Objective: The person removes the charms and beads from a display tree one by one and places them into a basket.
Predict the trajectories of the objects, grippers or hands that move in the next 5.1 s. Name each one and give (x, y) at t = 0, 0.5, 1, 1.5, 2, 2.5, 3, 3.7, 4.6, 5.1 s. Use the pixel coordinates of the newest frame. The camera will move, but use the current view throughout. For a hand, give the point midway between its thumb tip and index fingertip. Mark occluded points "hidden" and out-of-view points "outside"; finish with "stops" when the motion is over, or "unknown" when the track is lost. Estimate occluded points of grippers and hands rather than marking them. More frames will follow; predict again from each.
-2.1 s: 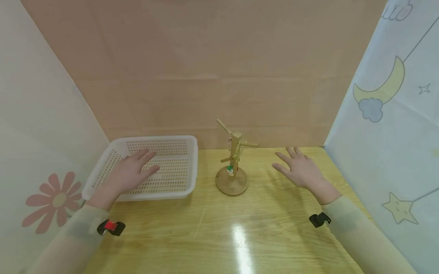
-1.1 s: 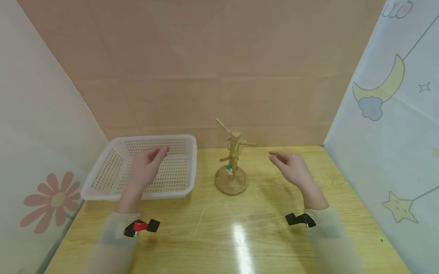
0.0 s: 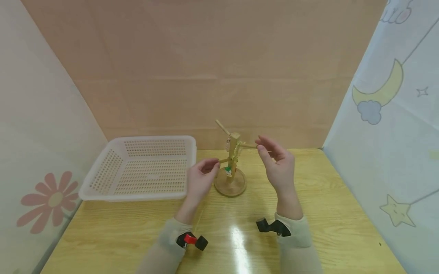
pale pink charm: (228, 144) (228, 144) (228, 144) (228, 144) (228, 144) (229, 145) (229, 145) (229, 144) (225, 140) (217, 136)
left hand: (222, 164) (223, 165) (225, 164) (227, 148) (232, 143) (233, 143) (234, 142) (233, 140) (227, 133) (221, 128)

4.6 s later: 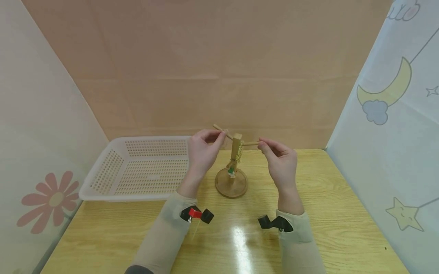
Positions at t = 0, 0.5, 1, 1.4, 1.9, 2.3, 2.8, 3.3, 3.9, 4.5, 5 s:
pale pink charm: (226, 140) (218, 136) (213, 133) (208, 133) (203, 142) (201, 152) (182, 163) (170, 171) (164, 178) stops
left hand: (228, 133) (222, 128) (216, 124) (210, 124) (205, 136) (202, 147) (184, 157) (172, 165) (166, 174) (163, 177) (162, 171)

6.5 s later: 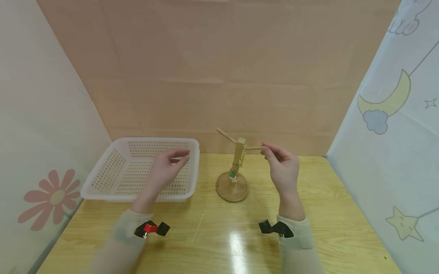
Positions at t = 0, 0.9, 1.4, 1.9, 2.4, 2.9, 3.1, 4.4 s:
left hand: (191, 156) (233, 168) stops

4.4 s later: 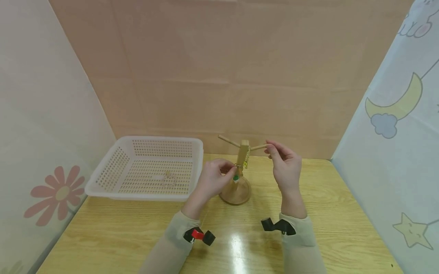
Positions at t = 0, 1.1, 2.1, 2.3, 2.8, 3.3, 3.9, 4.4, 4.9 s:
green and white charm: (236, 177) (237, 181) (236, 183) (236, 183) (237, 185) (237, 186) (236, 185) (231, 182) (221, 181)
left hand: (240, 170) (241, 175) (241, 177) (241, 177) (242, 180) (242, 180) (240, 178) (234, 176) (224, 175)

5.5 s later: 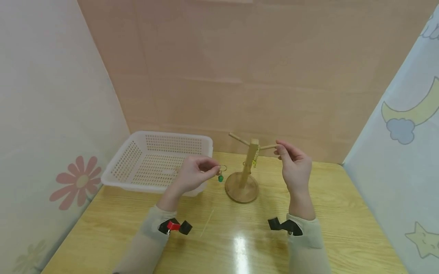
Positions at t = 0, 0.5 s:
green and white charm: (221, 177) (200, 172)
left hand: (222, 171) (200, 166)

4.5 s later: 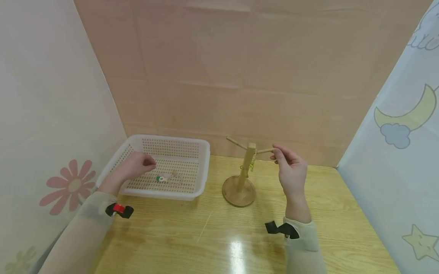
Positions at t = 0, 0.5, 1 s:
left hand: (156, 168) (159, 164) (176, 160)

